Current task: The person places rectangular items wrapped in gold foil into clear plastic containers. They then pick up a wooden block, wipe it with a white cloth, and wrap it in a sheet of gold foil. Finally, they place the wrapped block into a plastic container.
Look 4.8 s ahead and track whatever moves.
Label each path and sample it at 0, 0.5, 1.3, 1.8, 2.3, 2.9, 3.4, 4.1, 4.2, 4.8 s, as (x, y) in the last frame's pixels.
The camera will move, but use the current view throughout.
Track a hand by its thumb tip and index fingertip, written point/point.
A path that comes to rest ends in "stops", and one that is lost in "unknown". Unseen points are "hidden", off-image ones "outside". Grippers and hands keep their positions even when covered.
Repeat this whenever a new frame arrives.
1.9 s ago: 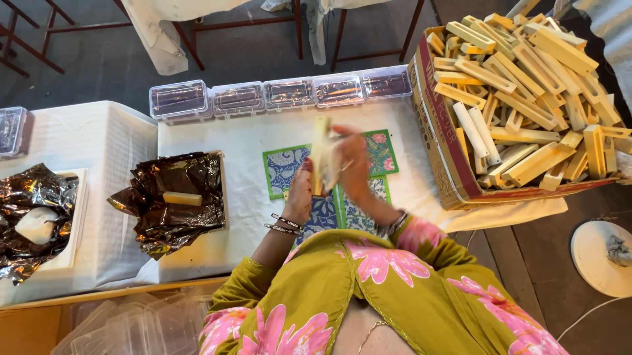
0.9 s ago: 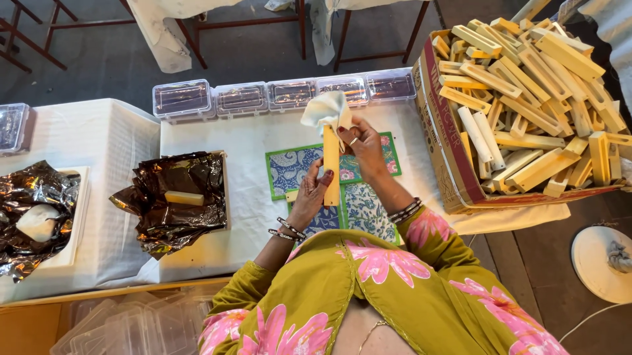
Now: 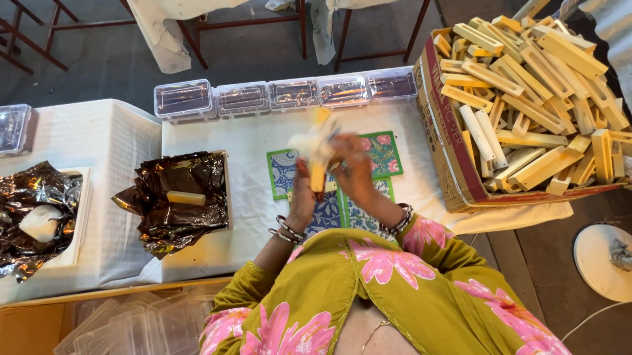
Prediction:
flat wooden block lid: (319, 153) (326, 159) (314, 145) (321, 145) (315, 140) (315, 156) (319, 188) (328, 147) (320, 176) (324, 150)
white wiping cloth: (312, 144) (330, 124) (303, 181) (306, 172) (310, 173) (298, 193) (321, 154) (307, 171) (323, 152) (317, 183)
left hand: (298, 163)/(313, 152) (315, 161)/(323, 148) (289, 170)/(310, 162) (302, 172)/(307, 170) (302, 159)/(315, 154) (297, 163)/(309, 157) (318, 174)/(322, 170) (310, 172)/(315, 162) (325, 174)/(327, 166) (313, 165)/(321, 157)
right hand: (329, 159)/(322, 145) (339, 141)/(333, 124) (316, 181)/(304, 170) (322, 192)/(308, 177) (321, 180)/(315, 169) (317, 185)/(314, 173) (335, 157)/(333, 142) (316, 190)/(311, 172) (335, 160)/(329, 144) (327, 180)/(320, 170)

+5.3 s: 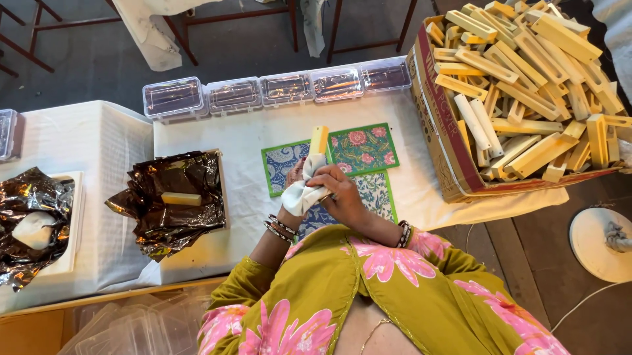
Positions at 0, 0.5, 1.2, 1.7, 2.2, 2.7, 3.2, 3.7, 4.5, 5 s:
flat wooden block lid: (317, 150) (341, 188) (339, 194) stops
grooved wooden block: (319, 185) (319, 185) (318, 180) (336, 146) (336, 150) (332, 165) (358, 181) (342, 165) (334, 150) (338, 145)
white wiping cloth: (303, 190) (368, 145) (375, 159) (320, 173) (314, 164) (343, 141) (353, 116) (333, 147) (325, 180) (332, 161)
left hand: (312, 165)/(316, 158) (340, 195)/(336, 189) (312, 189)/(308, 177) (322, 155)/(332, 155) (320, 165)/(330, 162) (323, 158)/(334, 155) (353, 172)/(349, 156) (325, 159)/(334, 163) (305, 147)/(328, 136) (339, 160)/(330, 152)
right hand: (315, 191)/(316, 179) (377, 151)/(373, 139) (384, 162)/(382, 152) (331, 173)/(323, 165) (328, 174)/(322, 163) (349, 155)/(347, 152) (359, 129)/(359, 125) (338, 158)/(343, 136) (336, 185)/(335, 184) (340, 168)/(338, 165)

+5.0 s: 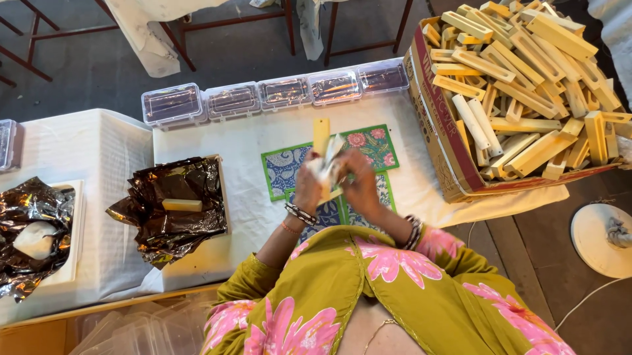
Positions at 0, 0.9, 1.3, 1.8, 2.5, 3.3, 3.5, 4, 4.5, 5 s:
grooved wooden block: (321, 146) (317, 160) (312, 149) (315, 146) (333, 160) (312, 144) (305, 146) (310, 146) (300, 156) (304, 156)
white wiping cloth: (327, 164) (315, 169) (313, 168) (306, 170) (353, 121) (313, 165) (305, 183) (311, 179) (300, 194) (298, 196)
left hand: (335, 163)/(325, 154) (314, 164)/(320, 156) (304, 158)/(313, 147) (307, 165)/(309, 153) (326, 164)/(333, 166) (303, 151)/(316, 146) (295, 154)/(307, 153) (302, 155)/(316, 155) (288, 155)/(307, 160) (297, 162)/(311, 166)
right hand: (335, 170)/(333, 168) (326, 169)/(326, 168) (328, 175)/(318, 168) (317, 175)/(312, 169) (353, 133)/(352, 122) (323, 181)/(323, 173) (319, 189)/(312, 181) (318, 189)/(312, 185) (314, 201)/(308, 195) (313, 199)/(307, 194)

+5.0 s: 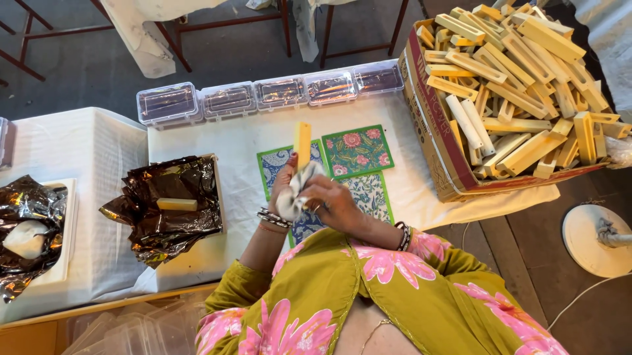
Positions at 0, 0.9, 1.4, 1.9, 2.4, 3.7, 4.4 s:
flat wooden block lid: (333, 190) (333, 190) (333, 190) (333, 190) (333, 190) (329, 195) (337, 167)
grooved wooden block: (302, 154) (324, 178) (329, 171) (323, 169) (324, 177) (362, 189) (349, 159)
white wiping cloth: (296, 193) (327, 146) (353, 130) (320, 151) (327, 145) (373, 159) (373, 159)
left hand: (295, 159)/(309, 164) (317, 167)/(328, 171) (330, 168)/(329, 160) (311, 161)/(321, 153) (316, 163)/(326, 173) (313, 203)/(315, 195) (336, 166)/(339, 159)
right hand: (311, 197)/(305, 191) (334, 162)/(328, 149) (357, 135)/(356, 130) (330, 161)/(326, 149) (334, 156)/(332, 147) (361, 181)/(360, 178) (344, 171)/(341, 158)

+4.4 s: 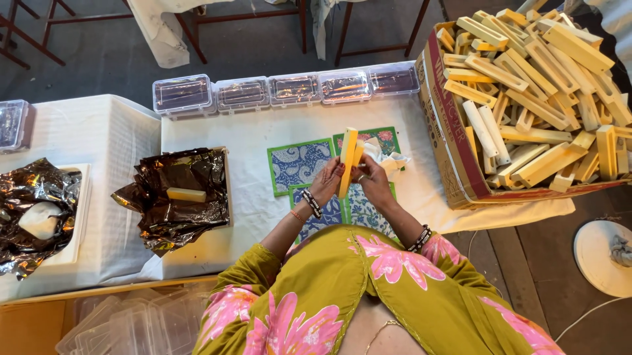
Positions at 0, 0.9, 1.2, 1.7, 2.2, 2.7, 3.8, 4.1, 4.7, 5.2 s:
flat wooden block lid: (347, 163) (355, 131) (355, 151) (340, 196) (332, 199) (333, 198) (325, 204) stops
grooved wooden block: (357, 158) (369, 134) (365, 158) (340, 200) (332, 204) (332, 202) (325, 209) stops
gold foil sheet with silver back: hidden hidden hidden hidden hidden hidden (183, 219) (184, 220) (168, 214) (152, 197)
left hand: (344, 164)/(347, 158) (362, 152)/(352, 117) (357, 174)/(353, 137) (326, 197)/(338, 172) (324, 210)/(325, 193) (323, 205)/(326, 190) (208, 224)/(200, 224) (209, 228)/(199, 224) (192, 202)/(188, 204) (139, 197)/(140, 202)
right hand: (352, 169)/(350, 156) (360, 146)/(357, 126) (357, 163)/(360, 127) (337, 210)/(345, 193) (339, 208)/(340, 192) (344, 205)/(342, 188) (348, 211)/(341, 194) stops

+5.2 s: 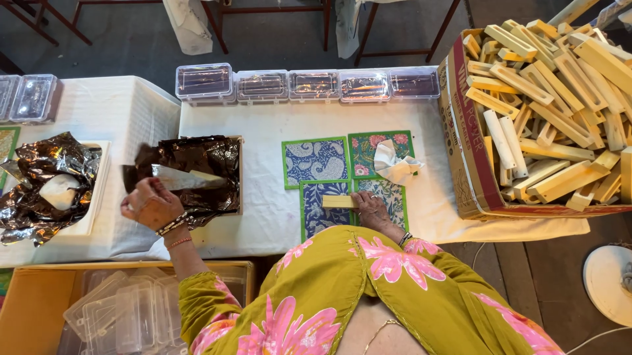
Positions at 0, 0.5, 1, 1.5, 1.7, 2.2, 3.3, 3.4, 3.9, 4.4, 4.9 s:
flat wooden block lid: (339, 200) (340, 200) (354, 200) (354, 200) (354, 200) (354, 200) (342, 199) (343, 198) (355, 193) (396, 166) (336, 174)
grooved wooden block: (339, 204) (339, 204) (353, 204) (353, 204) (353, 204) (353, 204) (342, 203) (343, 202) (354, 197) (393, 171) (336, 179)
gold foil sheet with silver back: (168, 177) (186, 154) (334, 155) (342, 156) (339, 143) (340, 105) (316, 155) (314, 159) (315, 157) (332, 158) (334, 154)
left hand: (155, 177)/(156, 181) (240, 153)/(238, 153) (356, 197)/(352, 193) (306, 166)/(309, 165) (308, 159)/(312, 148) (318, 132)/(314, 111) (308, 168)/(305, 168) (302, 168)/(297, 167) (303, 182)/(289, 166) (316, 180)/(309, 165) (323, 189)/(304, 163)
right hand: (357, 210)/(352, 193) (347, 209)/(350, 188) (347, 170)/(343, 171) (357, 169)/(353, 166) (358, 162)/(353, 158) (378, 134)/(376, 126) (346, 196)/(350, 182) (348, 213)/(353, 192) (369, 206)/(364, 192) (399, 187)/(409, 169) (345, 187)/(349, 171)

